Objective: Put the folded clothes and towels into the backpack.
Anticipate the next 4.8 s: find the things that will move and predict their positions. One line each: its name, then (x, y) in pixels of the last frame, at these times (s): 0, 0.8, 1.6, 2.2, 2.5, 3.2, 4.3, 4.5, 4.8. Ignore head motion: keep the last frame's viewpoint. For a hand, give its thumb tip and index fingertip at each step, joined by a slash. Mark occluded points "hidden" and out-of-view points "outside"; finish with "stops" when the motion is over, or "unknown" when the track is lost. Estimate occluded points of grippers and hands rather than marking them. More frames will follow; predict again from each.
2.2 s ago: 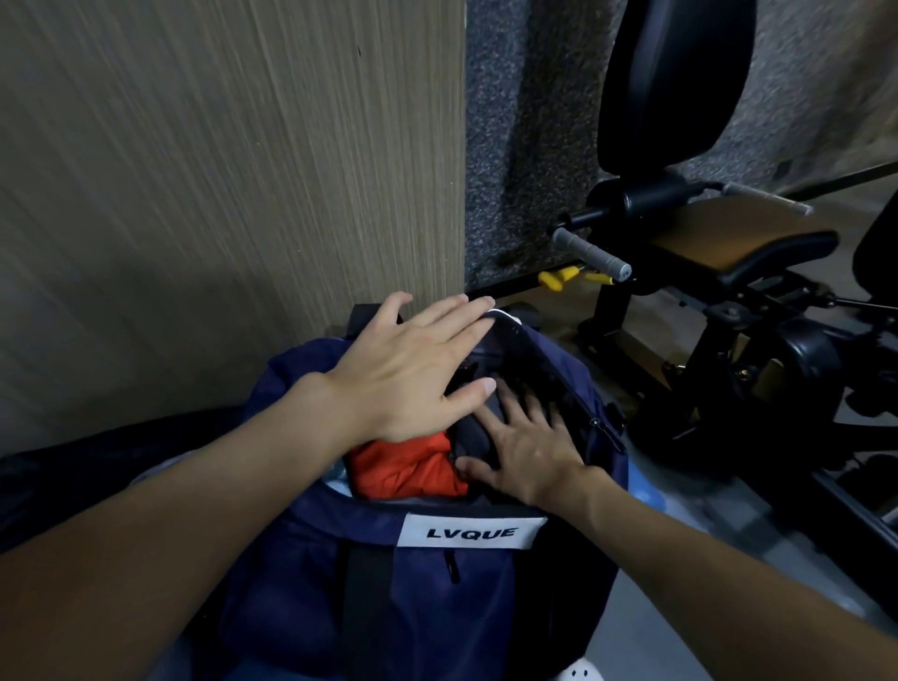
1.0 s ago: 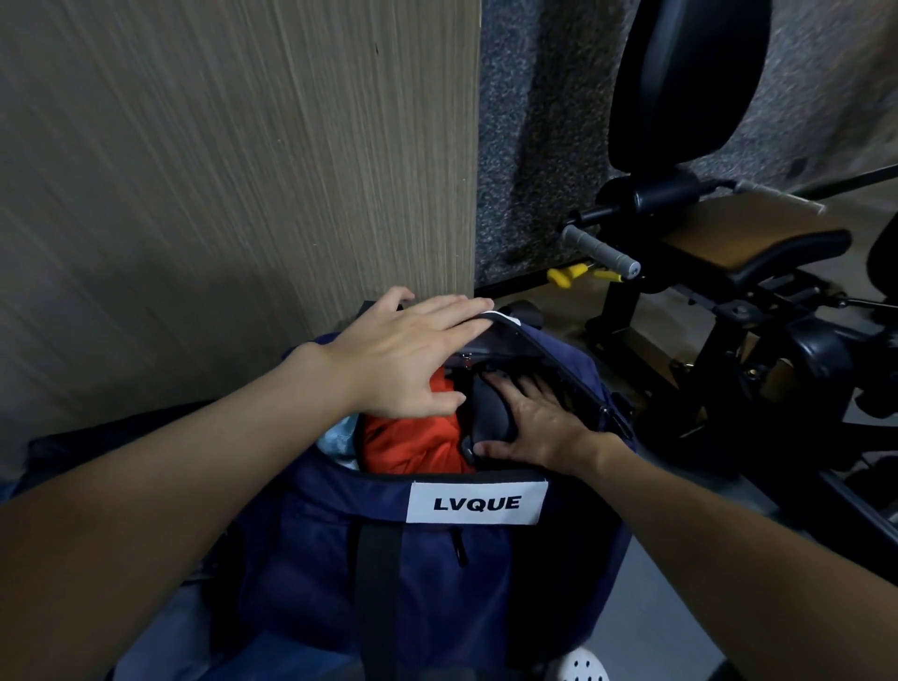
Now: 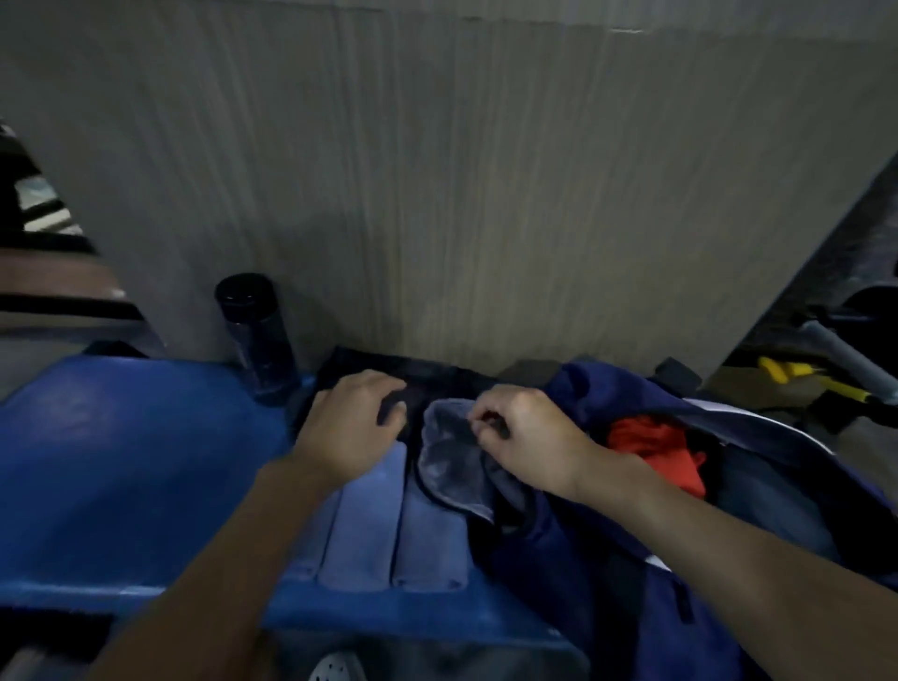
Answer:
black folded garment: (414, 383) (392, 390) (377, 369) (379, 378) (379, 375) (371, 356) (368, 383) (367, 370) (384, 324)
left hand: (400, 401)/(402, 380) (393, 416)/(391, 380) (408, 388)/(409, 362) (410, 413)/(414, 385) (408, 409)/(405, 374) (382, 340)/(385, 338) (354, 379)/(326, 322) (353, 370)/(321, 308) (383, 337)/(326, 274)
right hand: (479, 422)/(471, 425) (428, 409)/(475, 379) (419, 363)/(433, 353) (421, 375)/(443, 365) (426, 367)/(435, 354) (388, 291)/(368, 330) (356, 358)/(368, 367) (359, 348)/(370, 340) (395, 307)/(411, 295)

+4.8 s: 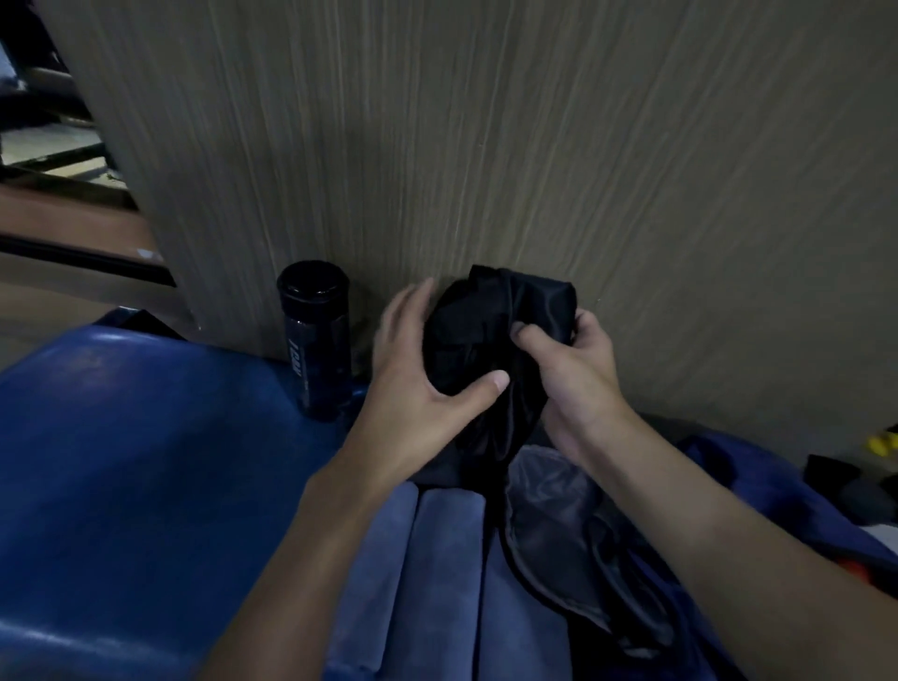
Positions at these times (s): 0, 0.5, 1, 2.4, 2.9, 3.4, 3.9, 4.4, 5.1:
black folded garment: (494, 351) (818, 502) outside outside outside outside outside outside (823, 560)
navy duffel bag: (772, 548) (772, 548) (772, 548) (772, 548) (772, 548) (772, 548) outside outside outside
left hand: (504, 373)/(432, 277) (719, 513)/(734, 449) outside outside outside outside outside outside outside
right hand: (512, 330)/(528, 317) (828, 467)/(831, 441) outside outside outside outside outside outside (815, 507)/(806, 515)

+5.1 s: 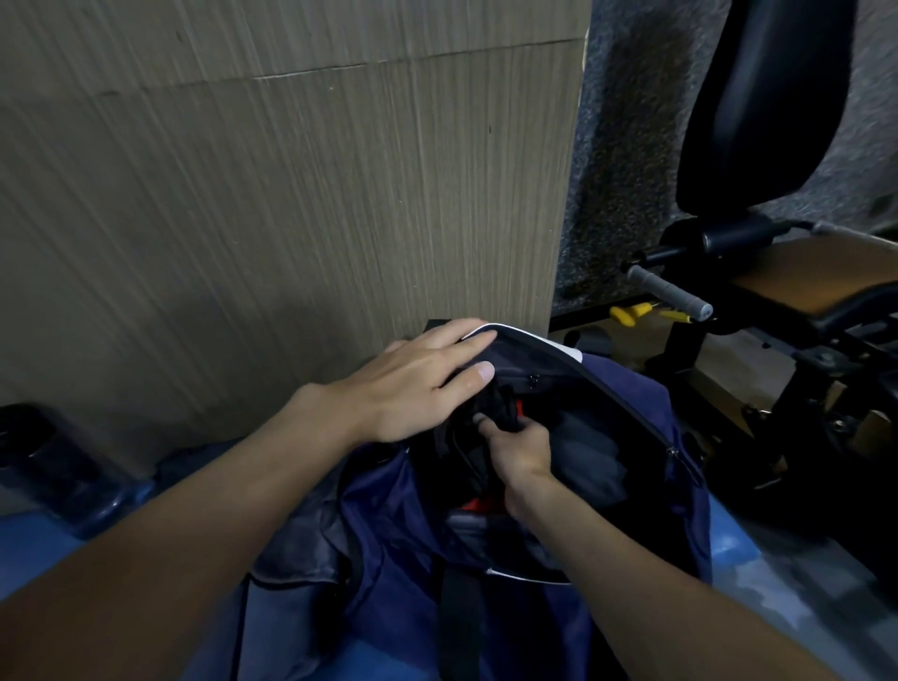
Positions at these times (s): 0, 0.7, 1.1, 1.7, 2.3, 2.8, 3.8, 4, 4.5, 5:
black folded garment: (471, 447) (455, 462) (456, 461) (455, 465) (450, 468) (441, 464) hidden hidden hidden hidden
gray folded garment: (189, 463) (189, 463) (189, 463) (189, 463) (189, 463) (189, 463) (232, 476) (235, 473) (216, 475) (180, 492)
navy duffel bag: (519, 555) (516, 557) (518, 558) (515, 557) (515, 578) (229, 467) stops
left hand: (491, 365)/(492, 328) (481, 368)/(489, 332) (472, 367)/(483, 333) (477, 376)/(484, 337) (452, 406)/(464, 351) (260, 463)/(266, 432) (224, 497)/(230, 470) (223, 498)/(228, 471) (219, 492)/(224, 467) (182, 472)/(182, 453)
right hand: (470, 410)/(479, 417) (431, 457)/(437, 414) (429, 464)/(434, 418) (429, 475)/(427, 433) (441, 470)/(443, 426) (327, 490)/(324, 498) (305, 460)/(328, 447) (312, 456)/(333, 433) (253, 428)/(266, 418) (179, 435)/(158, 418)

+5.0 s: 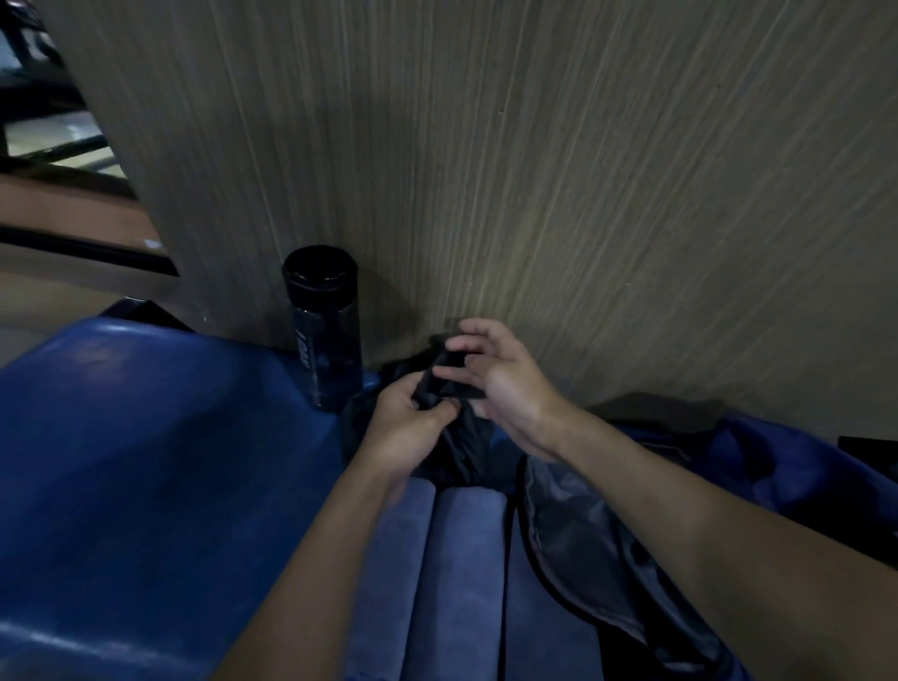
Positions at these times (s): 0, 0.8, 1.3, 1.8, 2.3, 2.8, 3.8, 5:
gray folded garment: (452, 418) (435, 404) (440, 381) (591, 411) outside outside outside outside
navy duffel bag: (793, 498) (793, 498) (793, 498) (793, 498) (793, 498) (793, 498) (793, 498) outside
left hand: (458, 397)/(467, 376) (389, 428)/(409, 398) (393, 393)/(392, 355) (476, 281)/(514, 328) outside outside outside outside
right hand: (470, 355)/(453, 325) (445, 380)/(471, 386) (445, 354)/(471, 341) (647, 370)/(639, 320) outside unknown

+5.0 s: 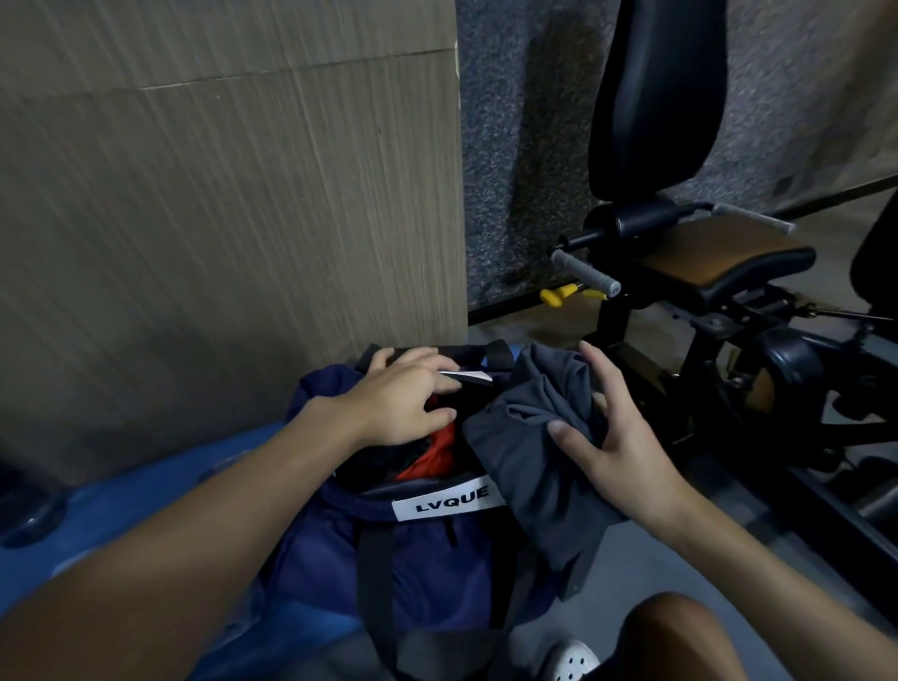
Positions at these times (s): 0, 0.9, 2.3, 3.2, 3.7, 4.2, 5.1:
gray folded garment: (544, 447) (455, 417) (456, 422) (493, 414) stops
rolled light blue towel: (223, 589) (223, 589) (223, 589) (223, 589) (223, 589) (216, 601) (123, 611)
navy duffel bag: (428, 506) (425, 508) (432, 506) (441, 508) (457, 489) stops
left hand: (455, 409)/(463, 393) (457, 315)/(472, 316) (457, 370)/(462, 321) (339, 414)/(347, 373) (149, 584)/(159, 556) (170, 606)/(183, 586) (95, 574)/(50, 538)
right hand: (548, 423)/(573, 339) (480, 383)/(479, 369) (436, 428)/(472, 367) (397, 427)/(408, 412) (177, 596)/(217, 589) (218, 607)/(224, 587) outside/(142, 583)

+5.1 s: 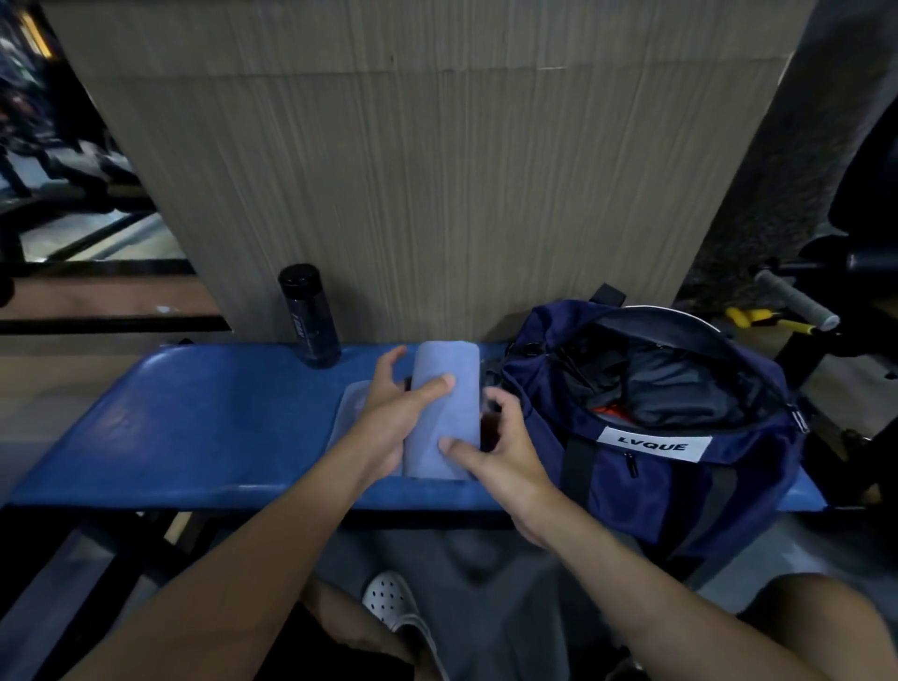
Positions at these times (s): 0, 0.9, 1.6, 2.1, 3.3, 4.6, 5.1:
rolled light blue towel: (445, 409) (670, 381) (605, 342) (592, 347) stops
rolled light blue towel: hidden hidden hidden hidden hidden (404, 405) (464, 343)
navy duffel bag: (652, 435) (638, 444) (634, 422) (636, 421) (646, 425) stops
left hand: (450, 376)/(413, 350) (623, 325)/(622, 320) (624, 284)/(616, 272) (620, 278)/(612, 269) (554, 322)/(557, 316) (392, 410)/(392, 393) (475, 306)/(456, 299)
right hand: (442, 441)/(472, 392) (681, 360)/(707, 316) (593, 337)/(609, 313) (581, 338)/(596, 323) (565, 343)/(564, 348) (413, 421)/(433, 407) (463, 359)/(507, 313)

